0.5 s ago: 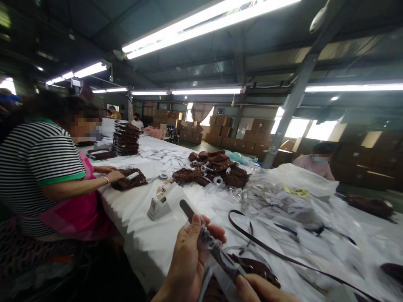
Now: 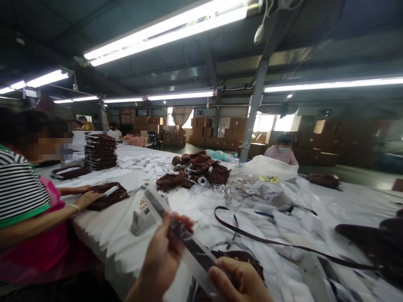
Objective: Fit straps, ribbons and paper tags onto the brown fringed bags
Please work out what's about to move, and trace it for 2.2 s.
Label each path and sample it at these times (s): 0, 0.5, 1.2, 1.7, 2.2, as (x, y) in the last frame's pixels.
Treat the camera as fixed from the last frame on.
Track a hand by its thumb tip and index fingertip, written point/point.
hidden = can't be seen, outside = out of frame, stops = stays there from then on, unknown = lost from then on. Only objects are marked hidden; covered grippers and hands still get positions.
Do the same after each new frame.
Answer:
brown strap in a translucent sleeve: (192, 250) (195, 272) (216, 291) (216, 293) outside
left hand: (172, 214)/(175, 216) (134, 210)/(135, 214) (209, 261)/(219, 270) (201, 257)/(208, 272) (204, 292)/(211, 271)

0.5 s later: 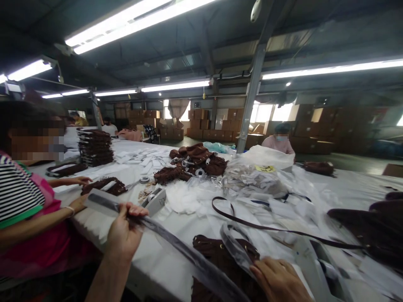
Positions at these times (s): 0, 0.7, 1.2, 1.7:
brown strap in a translucent sleeve: (192, 259) (212, 275) (213, 277) (221, 293)
left hand: (130, 203)/(130, 207) (205, 248)/(215, 256) (197, 244)/(204, 258) (200, 277)/(206, 258)
right hand: (254, 264)/(254, 267) (210, 272)/(205, 259) (219, 282)/(218, 267) (237, 292)/outside

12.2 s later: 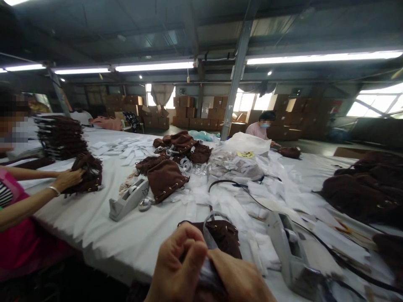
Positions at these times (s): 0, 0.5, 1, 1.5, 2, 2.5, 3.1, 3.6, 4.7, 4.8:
brown strap in a translucent sleeve: (208, 262) (231, 240) (180, 204) (193, 210) (196, 209) (213, 199) (207, 190) (211, 178) (202, 191) (204, 190)
right hand: (203, 293)/(203, 274) (192, 286)/(201, 275) (222, 253)/(226, 248) (189, 222)/(196, 212) (186, 227)/(201, 211) (198, 213)/(207, 200) (202, 198)/(206, 195) (212, 185)/(216, 180) (208, 191)/(214, 198) (207, 192)/(210, 196)

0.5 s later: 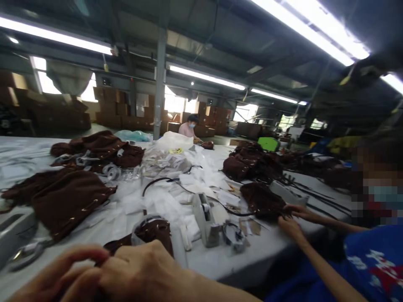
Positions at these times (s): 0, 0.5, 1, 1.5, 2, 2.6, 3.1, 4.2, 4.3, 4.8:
brown strap in a translucent sleeve: (144, 235) (75, 224) (55, 232) (68, 228) (97, 206) (97, 197) (113, 180) (113, 196) (117, 195) (132, 203)
right hand: outside/(105, 295) (133, 253)/(142, 245) (53, 250)/(77, 230) (55, 257)/(91, 224) (78, 230)/(100, 207) (93, 208)/(106, 201) (118, 187)/(127, 181) (120, 195)/(132, 199) (120, 195)/(128, 198) (128, 203)/(134, 204)

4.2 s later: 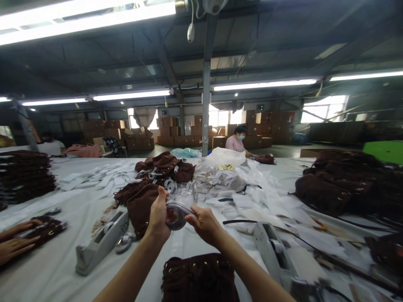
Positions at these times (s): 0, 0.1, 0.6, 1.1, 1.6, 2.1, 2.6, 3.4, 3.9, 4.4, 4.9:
brown strap in a translucent sleeve: (177, 215) (180, 214) (193, 225) (197, 232) (201, 238) (206, 243) (205, 261) (208, 274) (203, 264) (193, 256) (197, 253)
left hand: (164, 185)/(169, 195) (165, 187)/(170, 197) (199, 202)/(192, 206) (207, 226)/(197, 231) (203, 218)/(199, 226) (203, 215)/(200, 226) (211, 249)/(206, 255) (215, 255)/(204, 269) (205, 249)/(207, 260) (198, 241)/(192, 252) (200, 247)/(195, 257)
right hand: (183, 215)/(191, 220) (183, 215)/(188, 218) (189, 224)/(194, 226) (195, 241)/(196, 243) (198, 239)/(201, 241) (206, 240)/(210, 247) (207, 257)/(213, 256) (208, 264)/(213, 263) (205, 257)/(212, 259) (230, 232)/(222, 232) (203, 236)/(199, 244)

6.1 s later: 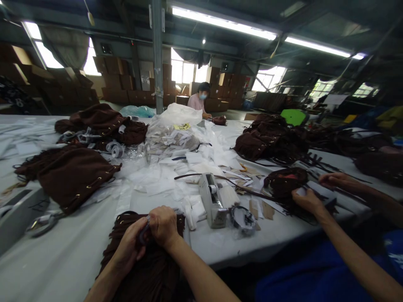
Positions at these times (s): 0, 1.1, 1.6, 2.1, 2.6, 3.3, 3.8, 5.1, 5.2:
brown strap in a translucent sleeve: (145, 232) (151, 230) (153, 232) (148, 230) (150, 226) (147, 223) (154, 219) stops
tan paper strip: hidden hidden hidden (237, 200) (168, 237) (163, 241) (164, 250) (152, 233) (154, 232)
right hand: (152, 214)/(152, 220) (175, 210)/(172, 210) unknown

